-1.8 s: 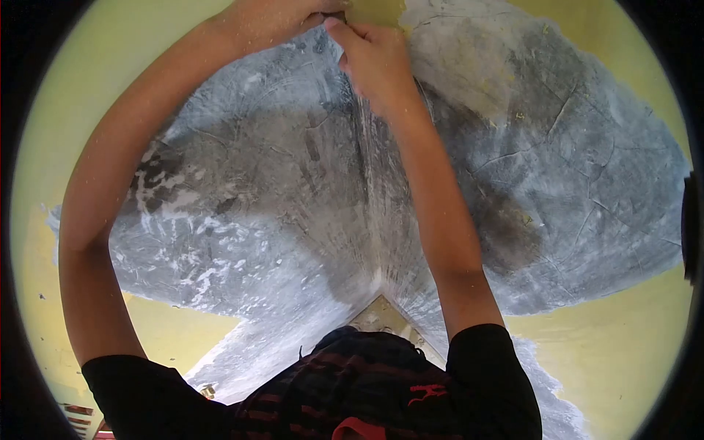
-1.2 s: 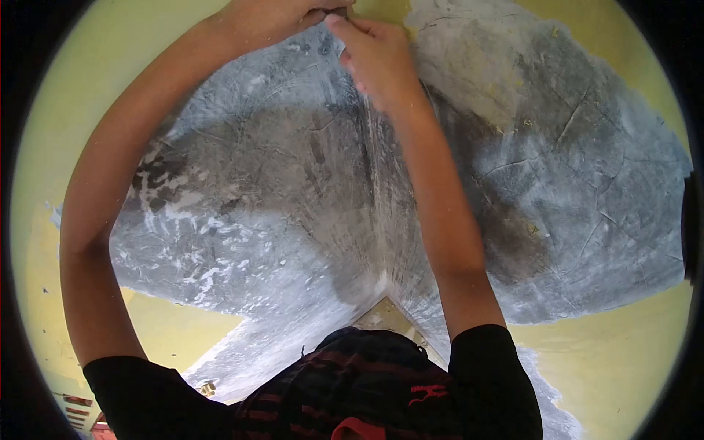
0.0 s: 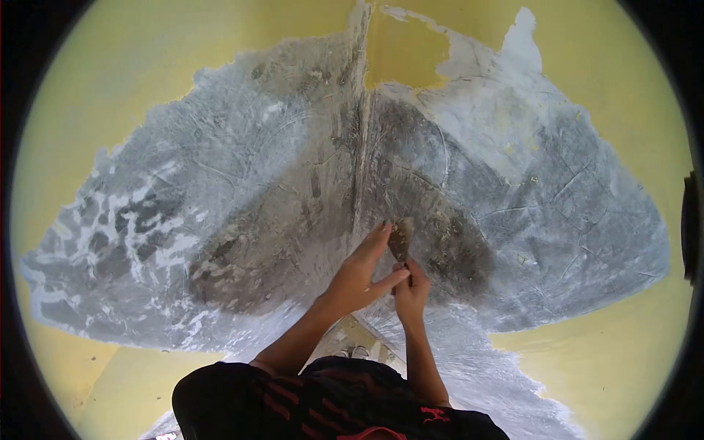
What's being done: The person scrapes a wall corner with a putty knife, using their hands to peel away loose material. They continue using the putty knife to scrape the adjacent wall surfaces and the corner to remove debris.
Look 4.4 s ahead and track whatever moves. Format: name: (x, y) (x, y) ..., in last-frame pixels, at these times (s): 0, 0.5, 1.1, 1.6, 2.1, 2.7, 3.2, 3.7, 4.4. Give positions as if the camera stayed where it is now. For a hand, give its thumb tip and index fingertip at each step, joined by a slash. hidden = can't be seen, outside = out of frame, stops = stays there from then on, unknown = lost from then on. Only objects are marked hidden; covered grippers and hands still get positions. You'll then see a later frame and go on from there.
metal putty knife: (401, 251) (430, 188) (454, 152) (454, 127) (448, 126) (453, 130) (447, 136) (440, 136) (440, 129)
left hand: (402, 272)/(390, 225) (431, 226)/(424, 158) (454, 227)/(446, 139) (467, 218)/(449, 110) (467, 187)/(441, 102) (454, 150)/(447, 103) (442, 147)/(443, 105) (436, 146)/(439, 105) (444, 146)/(441, 100)
right hand: (396, 267)/(395, 261) (427, 209)/(433, 191) (460, 168)/(464, 135) (466, 150)/(462, 114) (455, 141)/(453, 109) (461, 148)/(466, 125) (445, 144)/(453, 117) (442, 155)/(445, 130) (441, 142)/(445, 117)

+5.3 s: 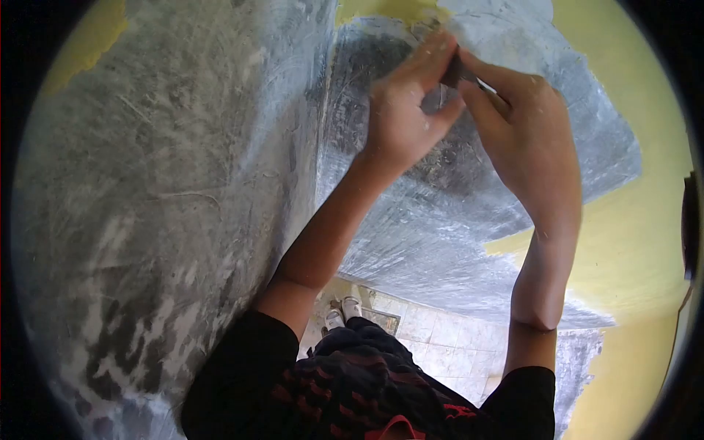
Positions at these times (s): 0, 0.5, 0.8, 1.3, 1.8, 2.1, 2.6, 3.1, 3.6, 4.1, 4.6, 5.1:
metal putty knife: (458, 73) (444, 64) (451, 68) (446, 70) (436, 68) (426, 63) (430, 62) (424, 55) (403, 54) (421, 58) (415, 57) (406, 60)
left hand: (460, 95)/(451, 39) (452, 87)/(439, 33) (454, 94)/(443, 36) (454, 97)/(439, 42) (445, 92)/(432, 38) (439, 84)/(419, 31) (438, 81)/(424, 24) (431, 78)/(413, 22) (419, 70)/(394, 22) (423, 75)/(404, 29) (423, 80)/(399, 28) (417, 79)/(393, 25)
right hand: (471, 83)/(462, 53) (456, 72)/(453, 44) (468, 86)/(463, 69) (462, 92)/(459, 71) (453, 82)/(448, 59) (446, 74)/(439, 52) (451, 69)/(443, 44) (440, 65)/(431, 42) (424, 65)/(414, 41) (427, 64)/(419, 35) (413, 61)/(407, 33) (418, 69)/(405, 47)

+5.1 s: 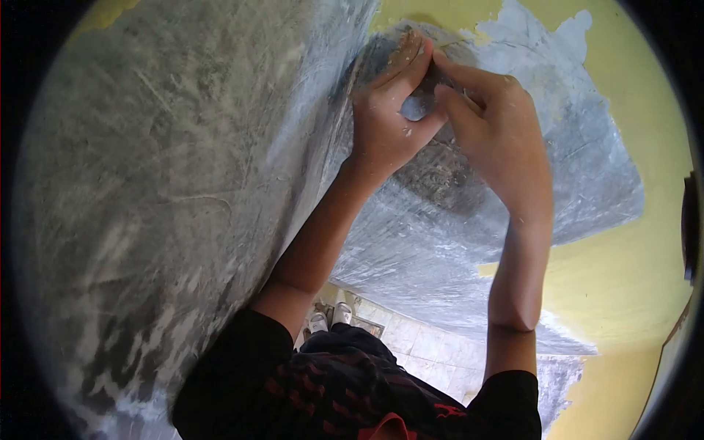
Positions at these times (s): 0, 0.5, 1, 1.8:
metal putty knife: (438, 80) (434, 91) (383, 281) (490, 241)
left hand: (444, 100)/(430, 42) (437, 114)/(427, 50) (373, 269)/(379, 237) (357, 229)/(362, 195)
right hand: (452, 93)/(439, 67) (439, 104)/(441, 64) (387, 290)/(386, 290) (487, 257)/(487, 247)

